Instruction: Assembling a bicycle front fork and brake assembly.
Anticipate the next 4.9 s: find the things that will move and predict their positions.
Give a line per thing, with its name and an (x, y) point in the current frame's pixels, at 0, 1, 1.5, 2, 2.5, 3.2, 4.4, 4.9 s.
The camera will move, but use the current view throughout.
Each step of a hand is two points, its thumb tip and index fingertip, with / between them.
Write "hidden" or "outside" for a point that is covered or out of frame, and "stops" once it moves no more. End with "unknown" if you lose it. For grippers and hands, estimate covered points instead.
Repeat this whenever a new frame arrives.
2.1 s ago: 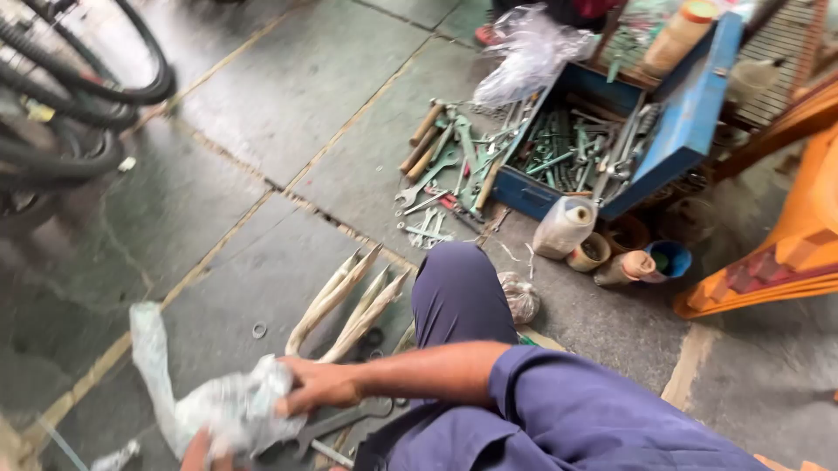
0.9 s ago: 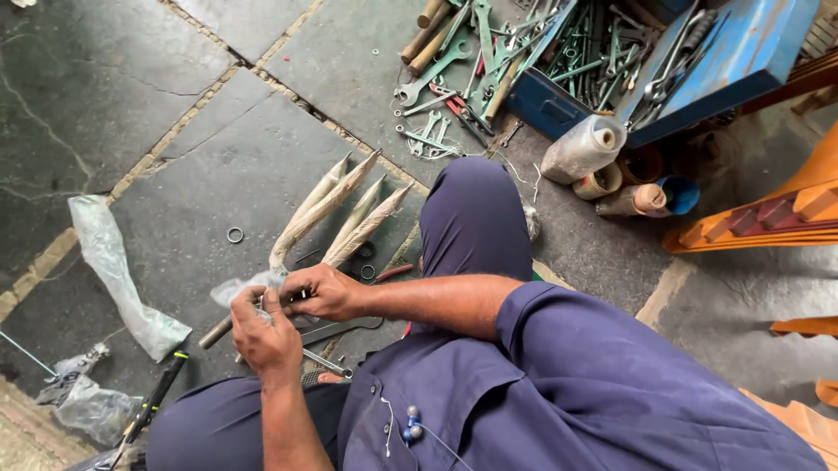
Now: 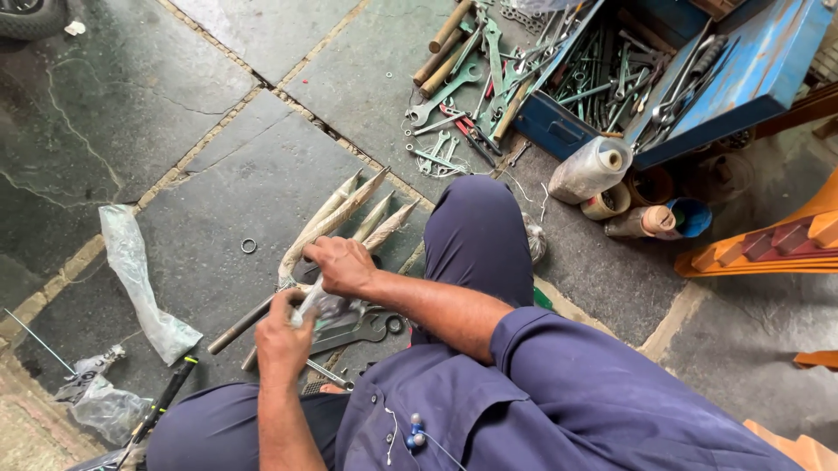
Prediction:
clear plastic packaging bag: (322, 306) (297, 301) (292, 302) (287, 298) (268, 308) (291, 300) (291, 302) (284, 290)
black brake caliper: hidden hidden hidden hidden hidden (313, 245) (382, 268) hidden
left hand: (315, 308)/(298, 294) (256, 300)/(264, 303) (292, 304)/(276, 297) (279, 298)/(265, 299) (240, 310)/(229, 307) (262, 306)/(254, 306) (290, 295)/(272, 280) (265, 302)/(258, 289)
right hand: (318, 270)/(313, 256) (325, 270)/(309, 256) (309, 331)/(302, 308) (299, 317)/(307, 300) (294, 320)/(295, 312) (317, 222)/(321, 225) (314, 314)/(313, 299) (312, 280)/(315, 272)

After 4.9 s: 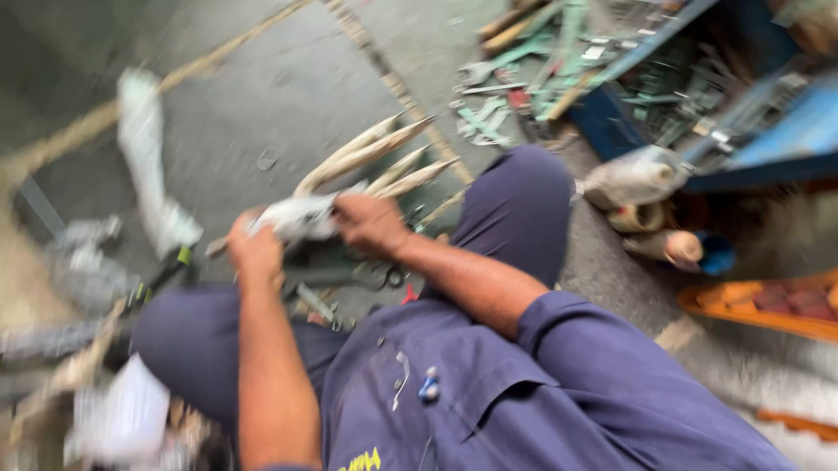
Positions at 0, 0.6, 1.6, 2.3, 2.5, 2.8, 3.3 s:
clear plastic packaging bag: (299, 218) (292, 223) (315, 234) (315, 228) (317, 232) (323, 237) (296, 246)
black brake caliper: hidden (317, 224) (317, 208) (322, 207) (323, 208) (329, 242) (356, 206)
left hand: (273, 225)/(269, 209) (272, 214)/(273, 203) (295, 212)/(295, 203) (282, 197)/(291, 193) (296, 204)/(297, 201) (302, 201)/(301, 203) (305, 218)/(283, 209)
right hand: (334, 217)/(338, 211) (325, 233)/(330, 226) (338, 213)/(340, 225) (340, 206)/(343, 221) (338, 206)/(337, 216) (342, 227)/(344, 233) (359, 213)/(362, 208)

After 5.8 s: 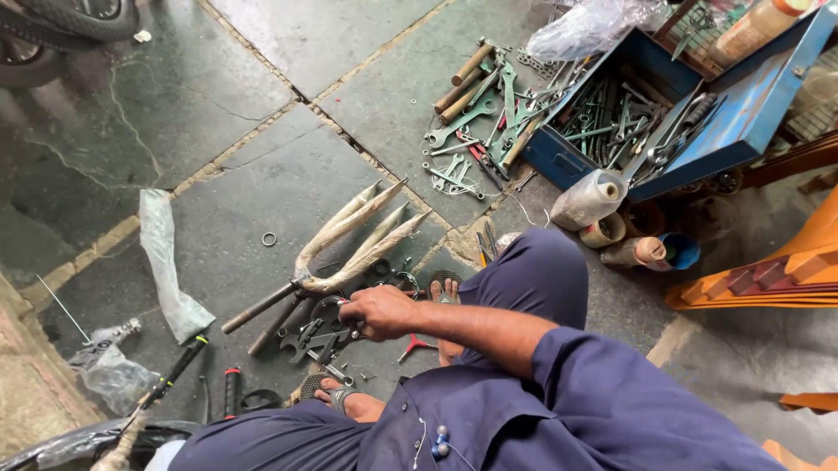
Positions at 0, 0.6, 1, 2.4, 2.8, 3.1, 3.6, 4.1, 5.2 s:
black brake caliper: (343, 321) (341, 335) (336, 347) (313, 319) (321, 332) (356, 358) (356, 352) (348, 355) (342, 307)
right hand: (361, 332)/(349, 324) (360, 348)/(348, 343) (359, 354)/(345, 352) (345, 335)/(329, 308) (350, 317)/(333, 313) (343, 323)/(342, 330) (348, 318)/(350, 340) (344, 317)/(347, 336) (361, 302)/(352, 308)

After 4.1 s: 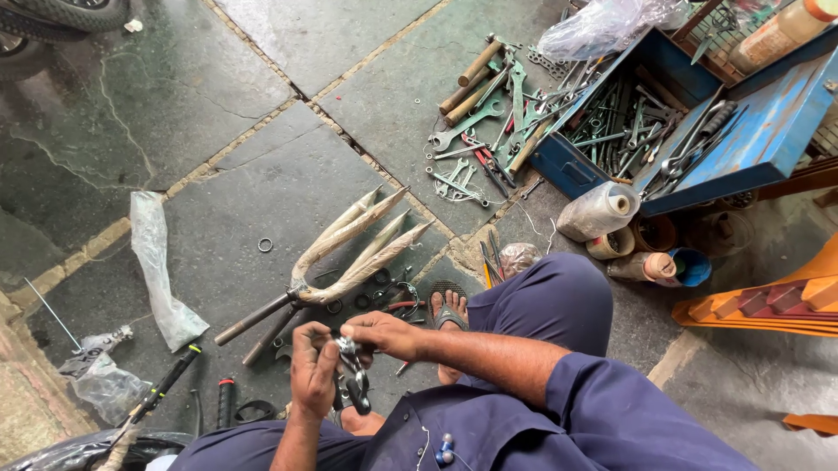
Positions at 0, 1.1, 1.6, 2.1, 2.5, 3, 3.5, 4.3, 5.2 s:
black brake caliper: (350, 369) (344, 321) (333, 324) (346, 336) (353, 333) (354, 335) (349, 333) (351, 338) (351, 340)
left hand: (331, 343)/(326, 331) (326, 337)/(344, 314) (297, 347)/(330, 307) (360, 340)/(346, 320) (366, 340)/(345, 319) (370, 342)/(345, 319) (363, 340)/(342, 320) (362, 344)/(342, 326) (363, 346)/(343, 328)
right hand: (346, 331)/(348, 350) (364, 316)/(354, 321) (352, 341)/(348, 312) (367, 306)/(364, 294) (382, 306)/(377, 299) (384, 306)/(380, 296) (380, 302)/(386, 294) (379, 306)/(388, 300) (377, 309)/(389, 304)

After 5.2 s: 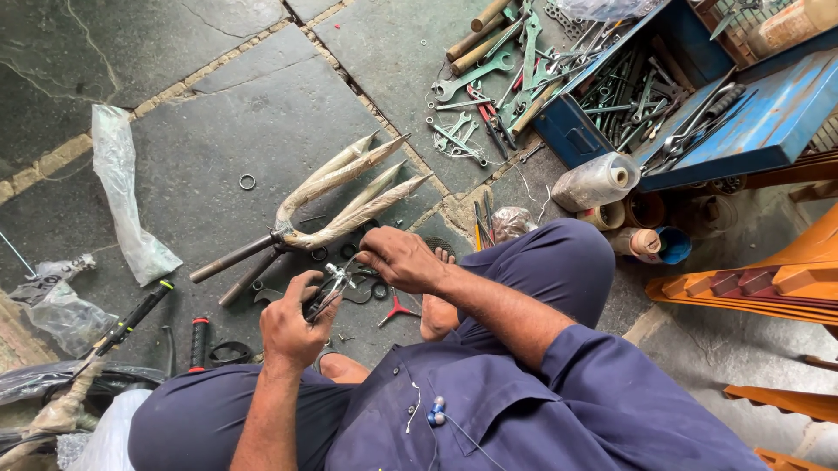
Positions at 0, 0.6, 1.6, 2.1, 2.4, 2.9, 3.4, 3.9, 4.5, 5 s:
black brake caliper: (329, 289) (330, 289) (319, 265) (328, 258) (328, 258) (325, 273) (332, 280) (332, 279) (314, 256) (309, 244)
left hand: (342, 296)/(320, 276) (342, 295)/(321, 275) (325, 284)/(330, 259) (324, 278)/(338, 282) (328, 276)/(332, 278) (319, 270)/(308, 253) (347, 281)/(329, 270) (343, 277)/(326, 269) (248, 268)/(300, 242) (292, 260)/(293, 238)
right hand: (358, 258)/(370, 253) (360, 255)/(374, 254) (342, 290)/(332, 261) (342, 274)/(347, 256) (344, 276)/(349, 256) (342, 290)/(339, 260) (351, 272)/(351, 261) (346, 266)/(348, 254) (357, 253)/(349, 250) (357, 243)/(348, 245)

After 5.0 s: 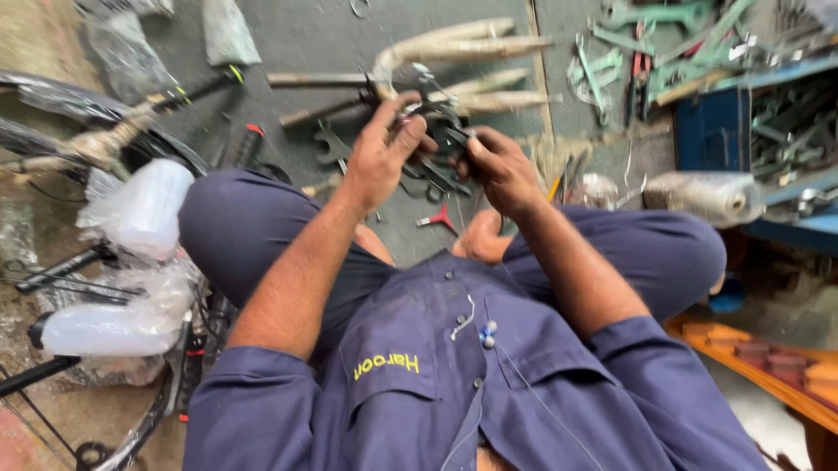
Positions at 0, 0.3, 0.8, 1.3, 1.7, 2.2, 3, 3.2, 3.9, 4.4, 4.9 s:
black brake caliper: (429, 115) (412, 122) (390, 95) (404, 122) (404, 127) (391, 134) (366, 156) (349, 163) (344, 173) (420, 135) (413, 140)
red and black slip-joint pliers: (639, 79) (639, 79) (639, 79) (639, 79) (639, 79) (639, 79) (639, 79) (636, 67) (614, 80) stops
wooden-handled hammer: (690, 86) (690, 86) (690, 86) (690, 86) (690, 86) (690, 86) (690, 86) (700, 62) (697, 55) stops
silver spanner: hidden hidden hidden hidden hidden hidden hidden hidden (637, 109) (600, 146) (831, 76)
left hand: (418, 121)/(417, 99) (408, 118)/(401, 105) (402, 108)/(388, 87) (414, 132)/(401, 106) (412, 134)/(398, 114) (400, 144)/(385, 125) (372, 165)/(356, 145) (357, 171)/(342, 152) (352, 183)/(337, 163) (425, 145)/(413, 121) (417, 143)/(418, 130)
right hand: (473, 140)/(458, 138) (463, 140)/(455, 133) (456, 206)/(456, 170) (648, 102)/(664, 95) (562, 113)/(580, 107) (607, 144)/(618, 138) (618, 112)/(649, 111) (615, 88)/(643, 83) (629, 104)/(640, 105) (596, 159)/(589, 157) (776, 99)/(770, 88)

